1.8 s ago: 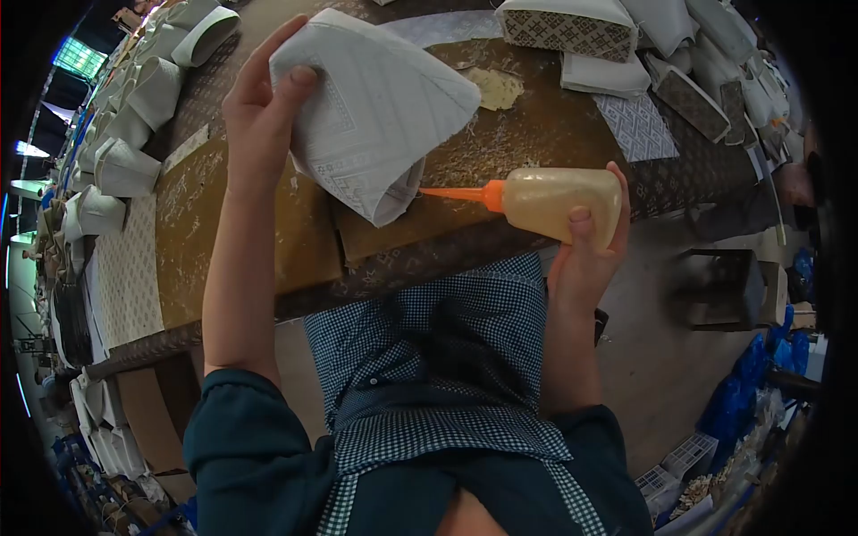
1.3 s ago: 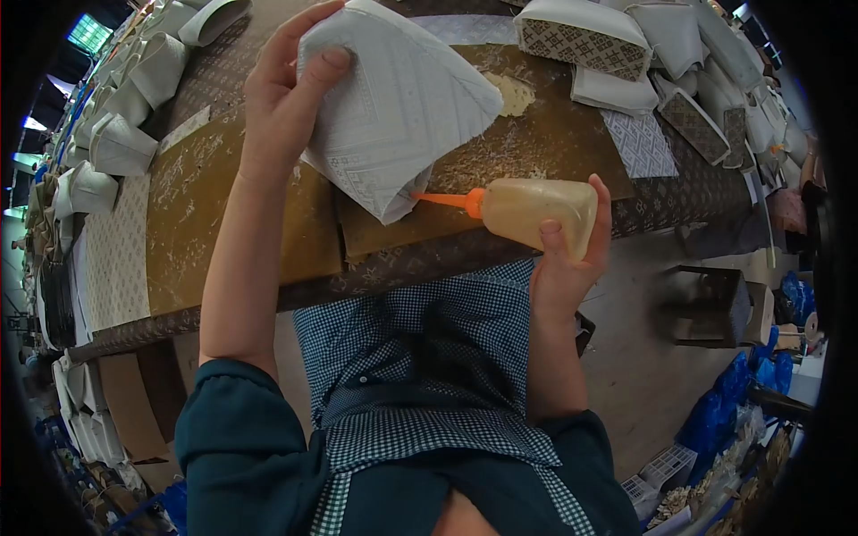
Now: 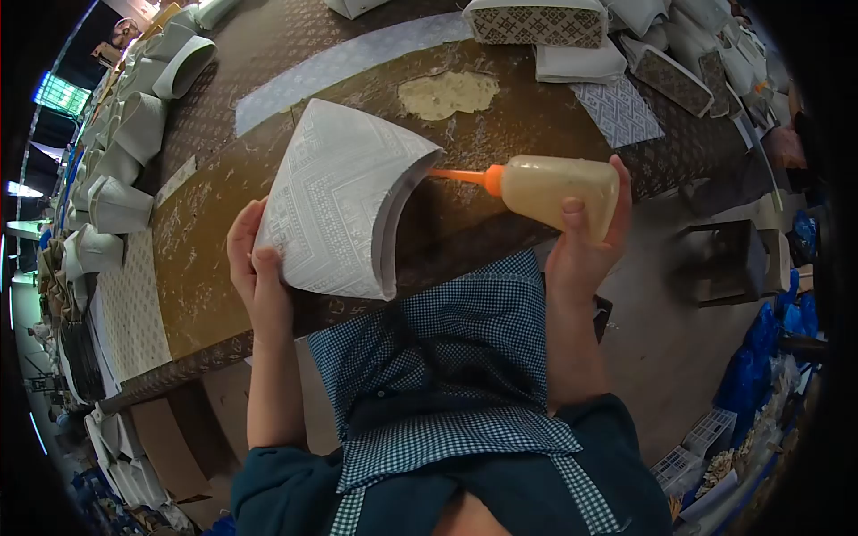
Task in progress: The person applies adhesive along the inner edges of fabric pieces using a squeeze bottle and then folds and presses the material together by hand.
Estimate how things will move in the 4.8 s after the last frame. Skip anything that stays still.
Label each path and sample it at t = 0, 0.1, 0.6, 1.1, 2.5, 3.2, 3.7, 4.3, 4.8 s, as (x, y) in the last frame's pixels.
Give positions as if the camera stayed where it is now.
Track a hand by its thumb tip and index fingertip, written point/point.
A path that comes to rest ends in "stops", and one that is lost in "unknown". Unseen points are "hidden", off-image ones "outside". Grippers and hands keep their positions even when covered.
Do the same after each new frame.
glue squeeze bottle with orange nozzle: (554, 192) (547, 184) (518, 179) (495, 195) (532, 191) (511, 215) (508, 218) (511, 167) (496, 170)
white embossed bag shell: (346, 201) (346, 199) (346, 192) (349, 191) (364, 134) (364, 139) (361, 135) (129, 161) (132, 177)
left hand: (263, 245)/(252, 205) (258, 234)/(262, 203) (263, 211)/(270, 186) (264, 212)/(270, 187) (311, 79)/(297, 31) (322, 92)/(308, 46) (323, 93)/(307, 43) (128, 204)/(99, 212) (147, 200)/(138, 217)
right hand: (565, 196)/(611, 162) (553, 188)/(604, 154) (529, 177)/(565, 138) (505, 186)/(534, 142) (545, 190)/(579, 147) (521, 216)/(559, 168) (522, 217)/(561, 169) (539, 167)/(555, 134) (521, 165)/(540, 128)

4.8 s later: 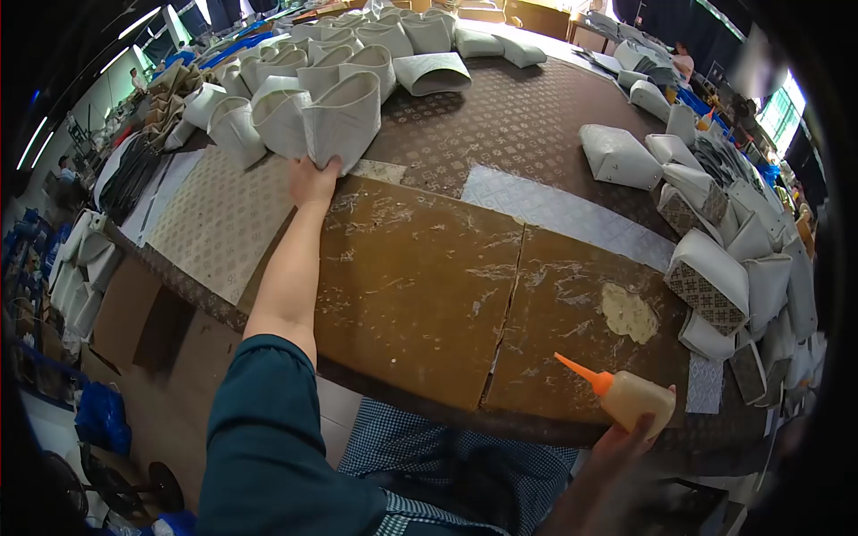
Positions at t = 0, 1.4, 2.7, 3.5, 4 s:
glue squeeze bottle with orange nozzle: (634, 401) (688, 386) (688, 381) (642, 481) (621, 498)
white embossed bag shell: (619, 157) (619, 157) (622, 159) (568, 296) (561, 330)
left hand: (337, 158)/(312, 158) (599, 359)/(627, 334) (612, 170)/(602, 146) (575, 243)/(578, 211) (601, 298)/(613, 277)
right hand: (657, 414)/(670, 387) (696, 393)/(711, 376) (711, 393)/(706, 379) (655, 505)/(666, 481) (627, 517)/(646, 510)

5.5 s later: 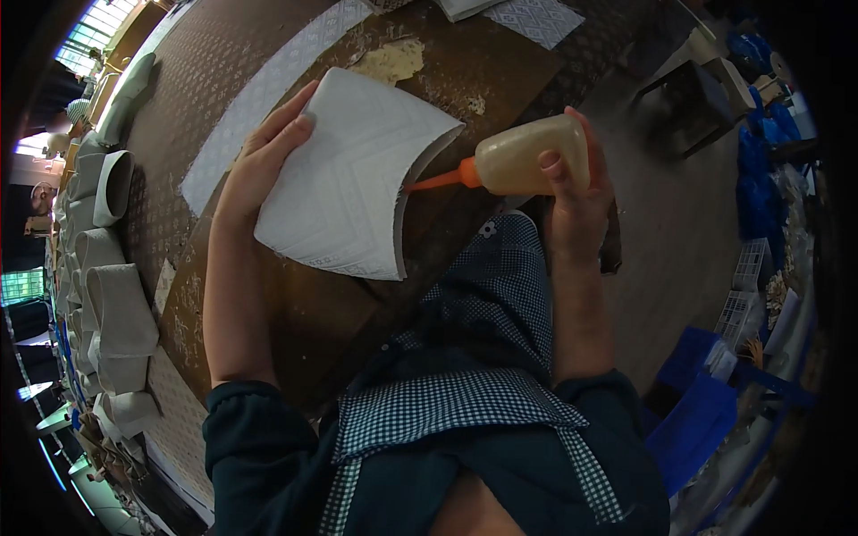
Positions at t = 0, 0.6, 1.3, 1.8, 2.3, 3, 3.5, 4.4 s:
glue squeeze bottle with orange nozzle: (527, 158) (517, 183) (559, 189) (520, 179) (524, 201) (581, 197) (550, 128) (503, 134)
white embossed bag shell: (351, 177) (354, 174) (341, 127) (344, 118) (345, 123) (348, 124) (340, 135) (341, 138)
left hand: (309, 118)/(315, 88) (313, 118)/(318, 88) (277, 54)/(284, 22) (259, 72)/(263, 30) (276, 93)/(270, 15) (270, 216)/(245, 136) (251, 152)/(266, 133) (253, 154)/(266, 134)
right hand: (545, 155)/(570, 112) (531, 180)/(545, 128) (595, 187)/(581, 149) (536, 181)/(577, 133) (539, 202)/(570, 157) (611, 206)/(620, 168) (561, 132)/(612, 100) (516, 127)/(542, 92)

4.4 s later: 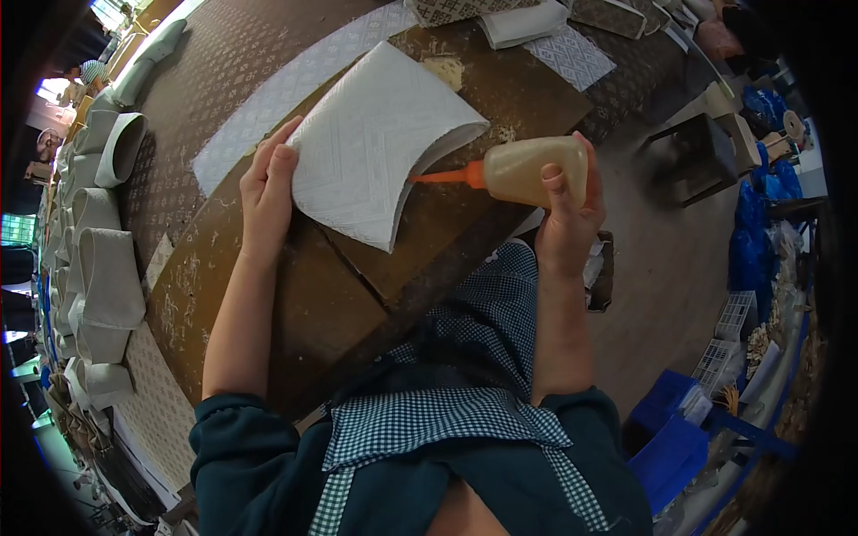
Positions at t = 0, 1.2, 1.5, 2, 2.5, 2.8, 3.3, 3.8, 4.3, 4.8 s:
glue squeeze bottle with orange nozzle: (534, 170) (536, 220) (578, 220) (558, 221) (546, 235) (556, 234) (503, 214) (449, 193) (530, 150) (522, 158)
white embossed bag shell: (375, 145) (381, 143) (392, 115) (394, 123) (394, 131) (365, 137) (139, 295) (133, 430) (111, 418) (117, 413)
left hand: (286, 143)/(298, 126) (413, 56)/(393, 50) (346, 59)/outside (333, 89)/(326, 21) (349, 94)/(341, 23) (316, 122)/(307, 20) (119, 380)/(103, 366) (153, 441)/(153, 451) (120, 397)/(112, 402) (505, 189)/(494, 118)
right hand: (549, 166)/(575, 136) (554, 218)/(568, 177) (598, 224)/(618, 187) (576, 228)/(612, 191) (565, 237)/(597, 200) (588, 244)/(596, 201) (549, 197)/(547, 162) (483, 191)/(494, 144) (568, 151)/(542, 127) (553, 168)/(544, 137)

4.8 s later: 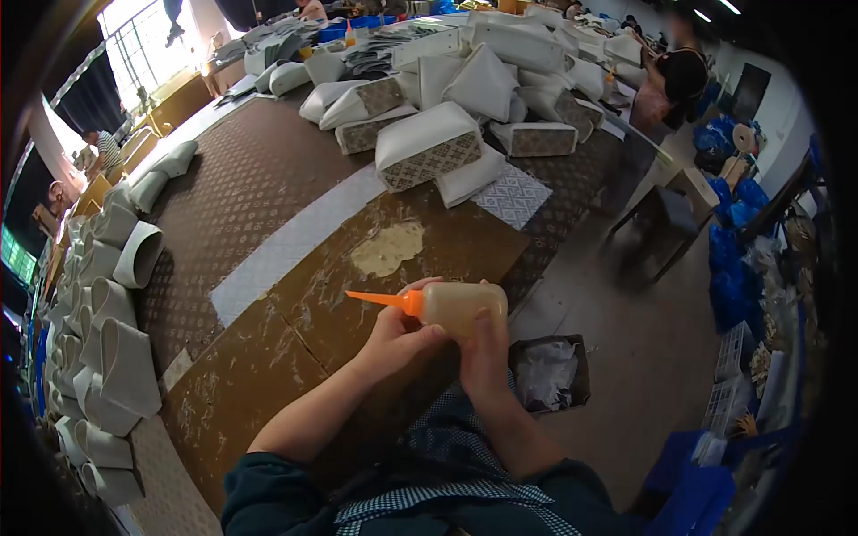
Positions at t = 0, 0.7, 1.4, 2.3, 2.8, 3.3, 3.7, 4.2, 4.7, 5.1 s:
glue squeeze bottle with orange nozzle: (460, 307) (546, 175) (542, 180) stops
white bag shell with brown patterned base: (428, 147) (428, 147) (405, 157) (548, 423) (551, 454) (511, 432) (512, 413) (498, 415) stops
left hand: (446, 333)/(439, 280) (447, 276)/(452, 263) (447, 273)/(452, 264) (531, 404)/(535, 399) (535, 429)/(538, 425) (518, 419)/(522, 411) (515, 421)/(516, 399) (506, 445)/(502, 439) (497, 394)/(497, 383) (495, 393)/(498, 384)
right hand: (482, 311)/(480, 285) (537, 186)/(556, 177) (448, 172)/(454, 168) (598, 434)/(592, 431) (600, 455)/(598, 454) (515, 441)/(511, 432) (500, 412)/(497, 402) (496, 384)/(490, 386) (492, 417)/(496, 398) (474, 412)/(475, 400)

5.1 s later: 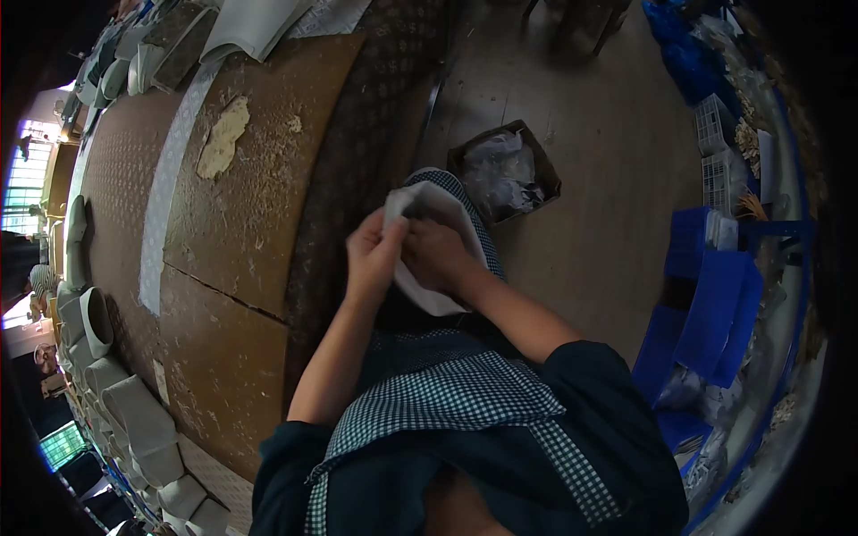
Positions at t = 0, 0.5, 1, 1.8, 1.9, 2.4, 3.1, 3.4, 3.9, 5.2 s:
white bag shell with brown patterned base: (436, 244) (433, 244) (437, 247) (492, 284) (496, 290) (485, 239) (400, 180) (417, 113) (444, 88) (465, 224)
left hand: (403, 223)/(407, 209) (409, 223)/(409, 207) (456, 249)/(451, 225) (407, 213)/(441, 220) (417, 221)/(450, 238) (399, 216)/(431, 217) (389, 141)/(351, 95) (380, 114)/(426, 48) (389, 36)/outside (425, 227)/(424, 216)
right hand: (406, 253)/(400, 238) (411, 250)/(409, 223) (414, 259)/(418, 240) (490, 271)/(485, 242) (493, 272)/(489, 241) (472, 231)/(464, 201) (447, 201)/(451, 184) (422, 172)/(446, 150) (498, 149)/(522, 147) (496, 273)/(504, 239)

